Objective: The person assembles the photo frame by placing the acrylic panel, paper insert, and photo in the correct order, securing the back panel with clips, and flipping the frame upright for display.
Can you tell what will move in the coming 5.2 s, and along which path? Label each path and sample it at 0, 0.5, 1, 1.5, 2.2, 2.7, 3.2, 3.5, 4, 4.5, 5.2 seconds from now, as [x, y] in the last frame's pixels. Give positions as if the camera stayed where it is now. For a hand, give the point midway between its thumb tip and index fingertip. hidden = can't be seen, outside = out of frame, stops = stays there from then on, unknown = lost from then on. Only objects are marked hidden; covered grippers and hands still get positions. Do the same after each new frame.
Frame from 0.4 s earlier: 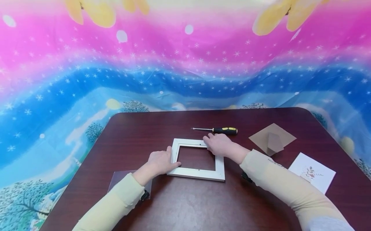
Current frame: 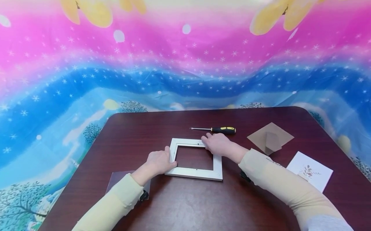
white photo frame: [195, 158] [196, 156] [200, 157] [201, 158] [209, 158] [213, 157] [214, 160] stops
left hand: [173, 156] [173, 154] [177, 150] [185, 142] [197, 138] [204, 136] [208, 138] stops
right hand: [209, 147] [211, 145] [216, 147] [218, 154] [227, 156] [232, 153] [232, 157] stops

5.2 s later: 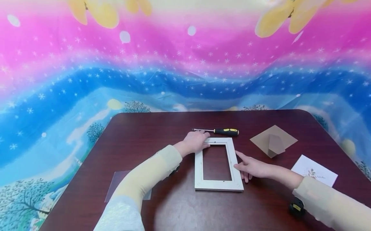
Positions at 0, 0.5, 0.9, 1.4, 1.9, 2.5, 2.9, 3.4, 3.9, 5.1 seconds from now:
clear acrylic panel: [130, 185] [130, 185] [130, 185] [130, 185] [131, 185] [131, 184] [131, 184] [131, 184] [132, 184] [151, 157]
left hand: [211, 141] [188, 148] [155, 157] [145, 181] [145, 183] [145, 183] [144, 184] [144, 182] [143, 174] [150, 143]

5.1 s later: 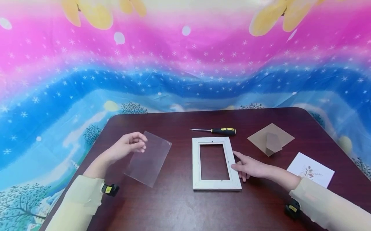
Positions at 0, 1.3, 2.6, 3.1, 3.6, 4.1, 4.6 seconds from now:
clear acrylic panel: [148, 158] [195, 136] [210, 147] [212, 150] [213, 156] [213, 159] [214, 160]
left hand: [147, 144] [182, 123] [200, 132] [202, 135] [205, 140] [206, 144] [206, 145]

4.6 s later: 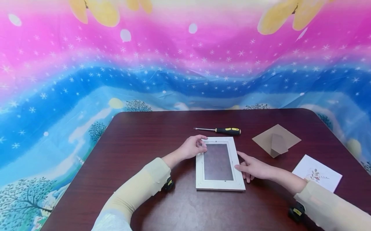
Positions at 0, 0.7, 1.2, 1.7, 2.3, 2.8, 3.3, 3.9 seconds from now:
left hand: [210, 145] [210, 145] [211, 145] [210, 146] [210, 146] [201, 137] [204, 143] [204, 142]

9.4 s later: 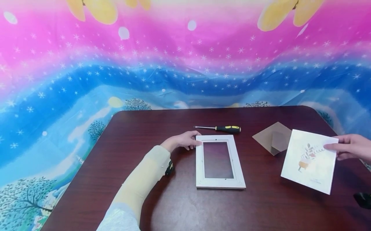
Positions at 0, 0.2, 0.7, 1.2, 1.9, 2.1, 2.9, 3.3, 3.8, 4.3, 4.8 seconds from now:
white photo with plant print: [310, 160] [304, 154] [284, 141] [269, 135] [264, 136] [260, 137] [244, 145] [236, 151] [236, 153] [231, 155] [228, 157]
right hand: [325, 148] [319, 142] [302, 130] [288, 124] [277, 121] [271, 121] [249, 129] [239, 134] [237, 137] [232, 138] [227, 140]

